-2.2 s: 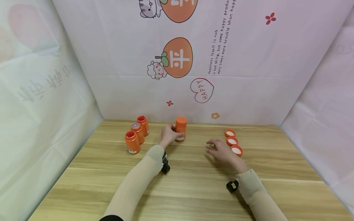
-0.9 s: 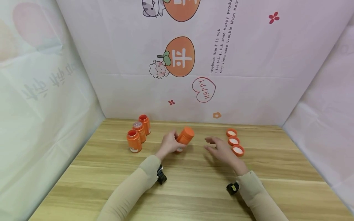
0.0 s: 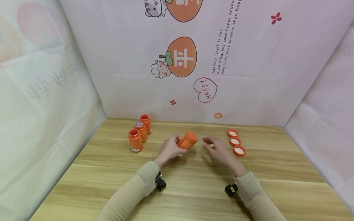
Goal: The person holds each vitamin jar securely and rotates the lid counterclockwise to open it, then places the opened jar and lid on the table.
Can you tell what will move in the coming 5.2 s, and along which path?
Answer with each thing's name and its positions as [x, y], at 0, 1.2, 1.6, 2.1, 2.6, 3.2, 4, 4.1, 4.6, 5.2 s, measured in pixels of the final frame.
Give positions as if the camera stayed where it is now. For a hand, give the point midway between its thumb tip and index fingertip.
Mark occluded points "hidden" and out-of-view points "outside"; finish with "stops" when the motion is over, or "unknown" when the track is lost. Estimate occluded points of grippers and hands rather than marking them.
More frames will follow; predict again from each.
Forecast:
orange vitamin jar: [185, 144] [190, 150] [190, 152] [191, 155] [191, 155] stops
orange jar lid: [191, 138] [198, 145] [200, 147] [201, 151] [202, 152] [203, 152] stops
left hand: [187, 147] [192, 154] [193, 156] [194, 159] [194, 159] [195, 159] [197, 159] stops
right hand: [206, 142] [202, 141] [200, 141] [198, 146] [199, 147] [201, 147] [202, 147] stops

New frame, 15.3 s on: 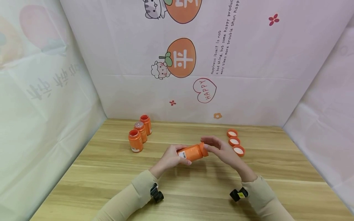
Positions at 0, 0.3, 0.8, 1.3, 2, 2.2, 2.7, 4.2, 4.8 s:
right hand: [206, 143] [207, 142] [207, 144] [206, 146] [206, 148] [206, 149] [207, 151] [206, 144] [208, 147]

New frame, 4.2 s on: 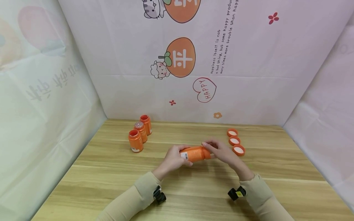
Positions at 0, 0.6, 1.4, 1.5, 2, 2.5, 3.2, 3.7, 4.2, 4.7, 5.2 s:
right hand: [206, 144] [208, 147] [206, 148] [206, 148] [206, 150] [207, 145] [207, 148] [207, 148] [207, 152] stops

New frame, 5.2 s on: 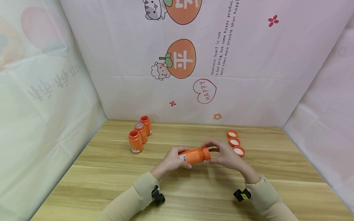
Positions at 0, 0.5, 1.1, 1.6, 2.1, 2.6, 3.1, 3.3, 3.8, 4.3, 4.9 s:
orange vitamin jar: [192, 157] [191, 155] [190, 155] [184, 153] [176, 151] [169, 149] [163, 149] [162, 150] [157, 151] [152, 151] [144, 152]
orange jar lid: [206, 153] [207, 151] [208, 149] [210, 150] [212, 152] [217, 152] [220, 154] [223, 155] [231, 159] [234, 161] [239, 162]
left hand: [195, 158] [195, 158] [193, 158] [188, 156] [181, 153] [173, 151] [168, 151] [167, 151] [162, 150] [156, 151] [148, 153]
right hand: [207, 155] [208, 152] [209, 150] [212, 150] [215, 152] [218, 151] [222, 154] [224, 155] [232, 157] [236, 160] [241, 162]

